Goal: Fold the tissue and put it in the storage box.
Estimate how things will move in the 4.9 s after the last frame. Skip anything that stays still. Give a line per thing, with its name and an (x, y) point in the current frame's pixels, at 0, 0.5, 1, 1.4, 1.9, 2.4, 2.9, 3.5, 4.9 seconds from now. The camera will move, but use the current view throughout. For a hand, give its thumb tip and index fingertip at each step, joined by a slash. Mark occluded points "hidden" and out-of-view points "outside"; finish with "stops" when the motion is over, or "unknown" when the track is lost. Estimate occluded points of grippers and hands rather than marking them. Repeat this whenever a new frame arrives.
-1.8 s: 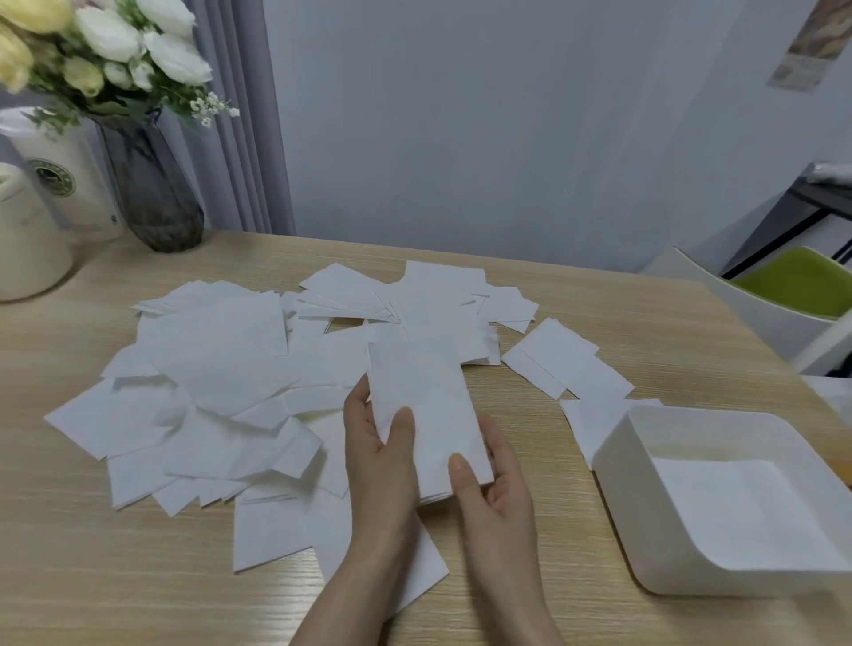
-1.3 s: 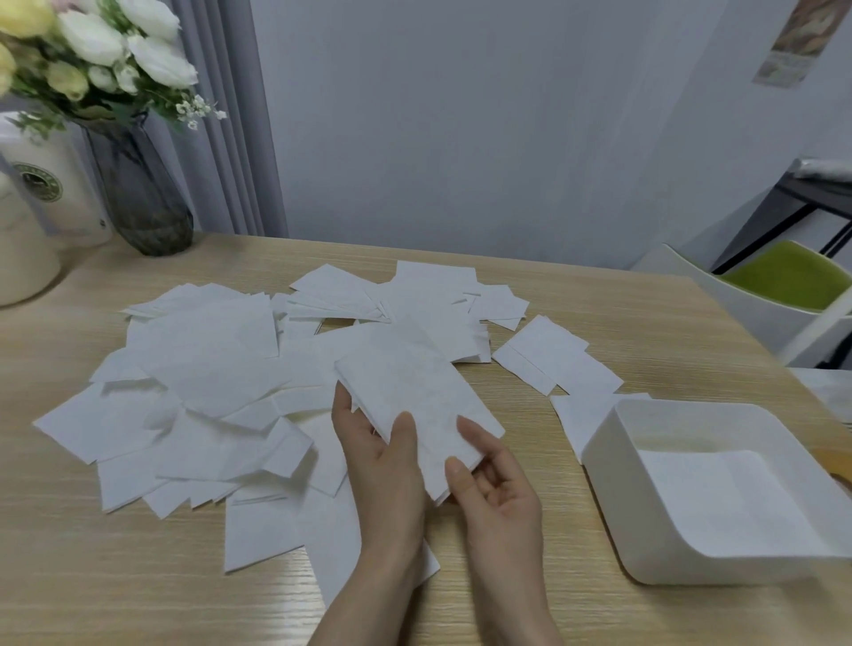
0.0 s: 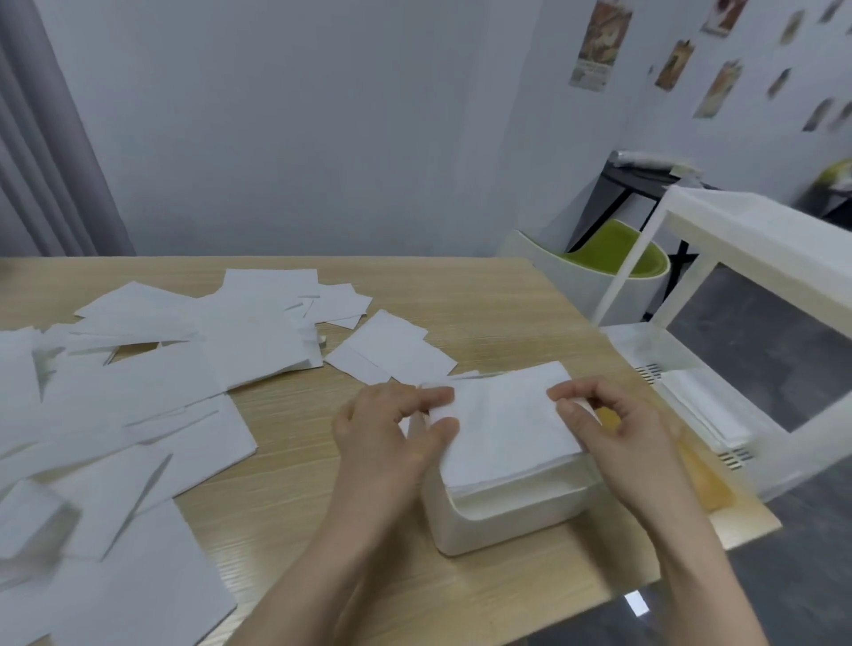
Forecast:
stack of white tissues: (506, 426) (515, 454) (514, 459) (511, 459) (514, 461) (487, 452) (487, 452) (487, 452) hidden
white folded tissue: hidden hidden hidden hidden hidden hidden hidden outside (23, 484)
left hand: (461, 417)/(466, 398) (449, 436)/(469, 434) (459, 419)/(470, 416) (463, 430)/(456, 457) (461, 424)/(445, 464) (411, 417)/(424, 393) (126, 472)/(142, 434) outside outside
right hand: (558, 400)/(547, 394) (566, 423)/(547, 424) (561, 429)/(543, 436) (559, 439)/(548, 445) (554, 432)/(548, 446) (507, 409)/(502, 384) (254, 456)/(242, 432) outside (100, 480)/(107, 483)

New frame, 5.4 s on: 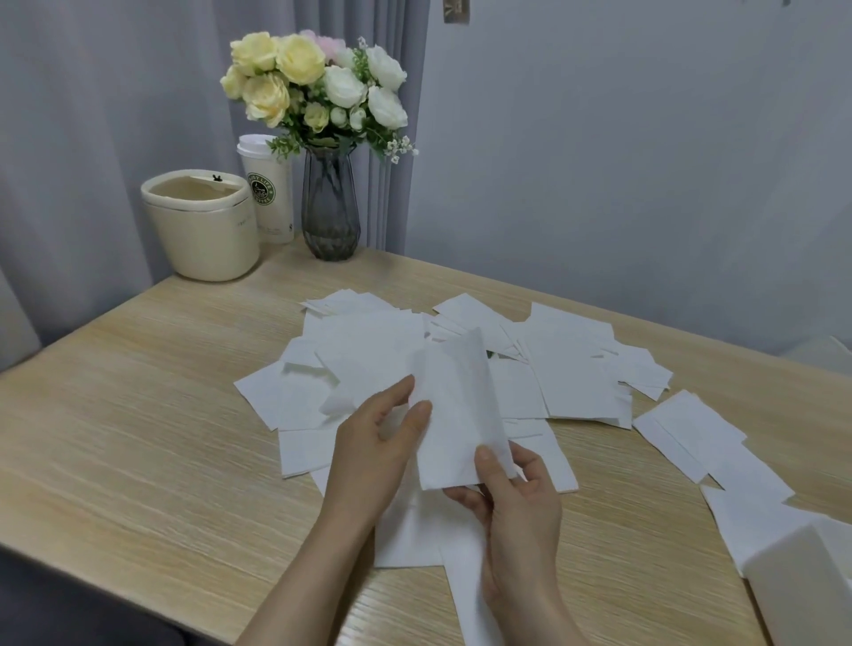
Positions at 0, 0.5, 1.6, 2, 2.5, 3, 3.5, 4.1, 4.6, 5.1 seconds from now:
white folded tissue: (459, 410) (406, 389) (344, 396) (364, 411) (385, 430) (382, 428) hidden hidden hidden hidden
white folded tissue: hidden hidden (410, 384) (456, 435) (461, 448) (482, 406) (390, 415) (384, 426) (382, 428) (373, 423)
left hand: (428, 406)/(418, 376) (394, 390)/(408, 389) (320, 391)/(327, 394) (340, 404)/(355, 398) (361, 420)/(380, 406) (356, 419)/(371, 399) (362, 402)/(378, 403) (337, 395)/(371, 397) (363, 415)/(372, 397) (350, 413)/(360, 397)
right hand: (478, 448)/(486, 445) (431, 434)/(439, 432) (436, 403)/(415, 387) (506, 489)/(481, 459) (482, 457)/(481, 442) (514, 434)/(512, 442) (429, 434)/(425, 448) (423, 437)/(420, 452) (430, 438)/(425, 443) (500, 446)/(509, 431)

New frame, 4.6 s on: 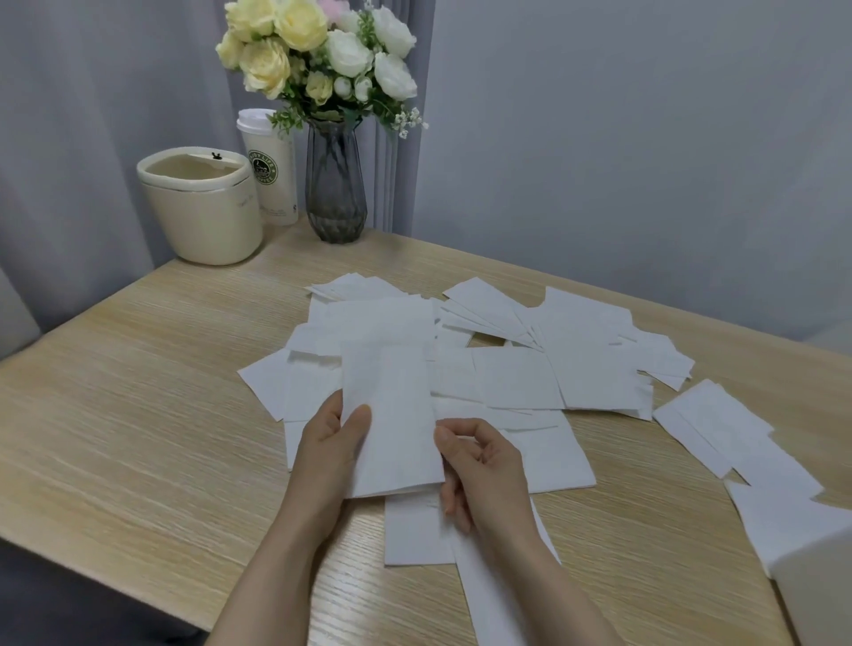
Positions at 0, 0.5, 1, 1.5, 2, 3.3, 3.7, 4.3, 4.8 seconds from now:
white folded tissue: (391, 420) (382, 414) (383, 415) (395, 419) (419, 436) hidden hidden hidden hidden
white folded tissue: hidden (474, 466) (474, 466) (509, 502) (519, 518) (432, 433) (426, 437) (427, 434) (428, 426)
left hand: (372, 407)/(381, 387) (358, 403)/(368, 387) (361, 407)/(374, 389) (371, 410)/(384, 393) (396, 425)/(410, 405) (380, 407)/(407, 419) (379, 403)/(412, 400) (405, 417)/(419, 407) (401, 414)/(415, 399)
right hand: (442, 431)/(437, 436) (515, 438)/(524, 423) (504, 452)/(509, 434) (576, 505)/(582, 506) (561, 507)/(549, 511) (465, 460)/(467, 475) (463, 462)/(465, 476) (464, 461)/(465, 475) (478, 476)/(489, 465)

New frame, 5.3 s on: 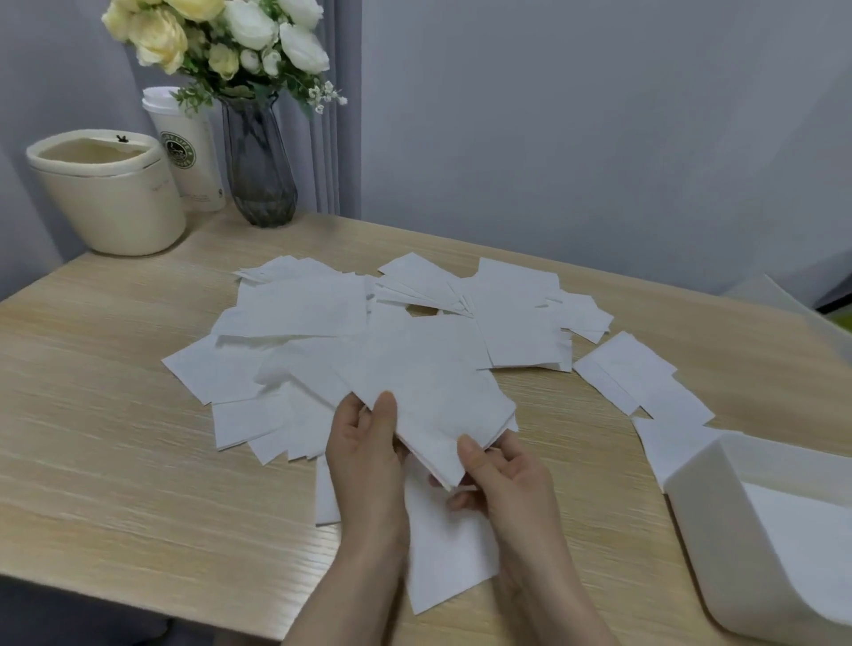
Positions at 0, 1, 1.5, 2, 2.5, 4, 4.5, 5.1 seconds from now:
white folded tissue: (426, 400) (769, 472) outside outside (850, 560) (841, 556) stops
left hand: (390, 397)/(394, 382) (692, 459)/(713, 447) (841, 529)/(838, 517) (797, 519)/(745, 551) (790, 512)/(749, 533) (497, 452)/(503, 432) (451, 450)/(458, 435) (451, 448)/(460, 434)
right hand: (454, 442)/(450, 430) outside outside outside outside (594, 479)/(569, 446) (502, 429)/(520, 388) (499, 413)/(513, 398)

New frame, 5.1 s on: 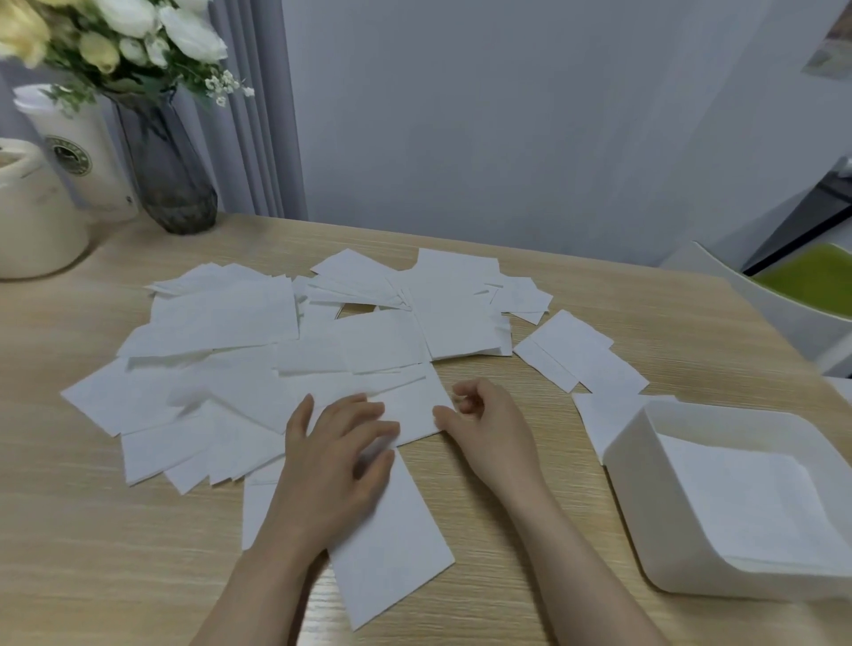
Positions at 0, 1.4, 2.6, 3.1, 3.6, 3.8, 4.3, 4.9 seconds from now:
white folded tissue: (608, 417) (632, 408) (457, 412) (451, 413) (439, 408) (435, 407) (403, 394) (363, 399)
white folded tissue: (590, 353) (590, 353) (590, 353) (590, 353) (585, 354) (584, 354) (501, 441) (495, 463)
white folded tissue: (546, 364) (546, 364) (546, 364) (546, 364) (535, 349) (541, 344) (511, 374) (435, 448)
left hand: (388, 449)/(399, 432) (447, 420)/(460, 413) (432, 425)/(459, 400) (431, 402)/(443, 385) (414, 401)/(427, 396) (409, 399)/(423, 395) (381, 388)/(392, 373) (343, 391)/(354, 376)
right hand: (436, 406)/(452, 389) (515, 396)/(588, 392) (444, 490)/(430, 459) (466, 417)/(458, 410) (527, 374)/(536, 358) (529, 373)/(551, 371) (448, 468)/(450, 509) (495, 452)/(521, 429)

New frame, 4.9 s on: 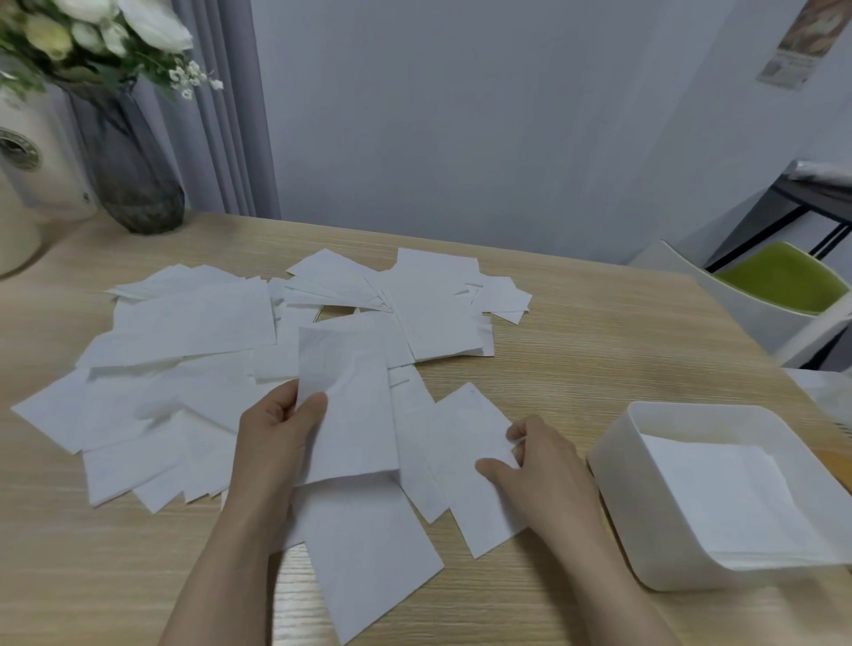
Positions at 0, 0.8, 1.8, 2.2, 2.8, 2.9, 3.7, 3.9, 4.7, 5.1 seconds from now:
white folded tissue: (346, 405) (385, 417) hidden hidden hidden hidden hidden hidden hidden hidden
white folded tissue: (479, 464) (497, 414) (396, 421) (379, 415) (382, 417) (382, 417) (381, 417) (384, 421) hidden hidden
white folded tissue: (418, 450) (418, 450) (418, 450) (418, 450) (462, 435) (461, 436) (492, 404) (460, 412) (392, 424) (389, 422)
left hand: (325, 397)/(336, 381) (356, 409)/(369, 387) (367, 393)/(389, 387) (352, 403)/(367, 387) (353, 403)/(366, 386) (354, 405)/(367, 385) (347, 396)/(365, 385) (358, 404)/(376, 388) (369, 394)/(391, 386) (359, 388)/(387, 383)
right hand: (480, 453)/(506, 429) (526, 409)/(529, 424) (439, 414)/(432, 420) (487, 421)/(525, 411) (492, 434)/(507, 397) (486, 431)/(510, 388) (525, 405)/(526, 388) (491, 407)/(489, 390) (433, 404)/(431, 392) (428, 406)/(427, 392)

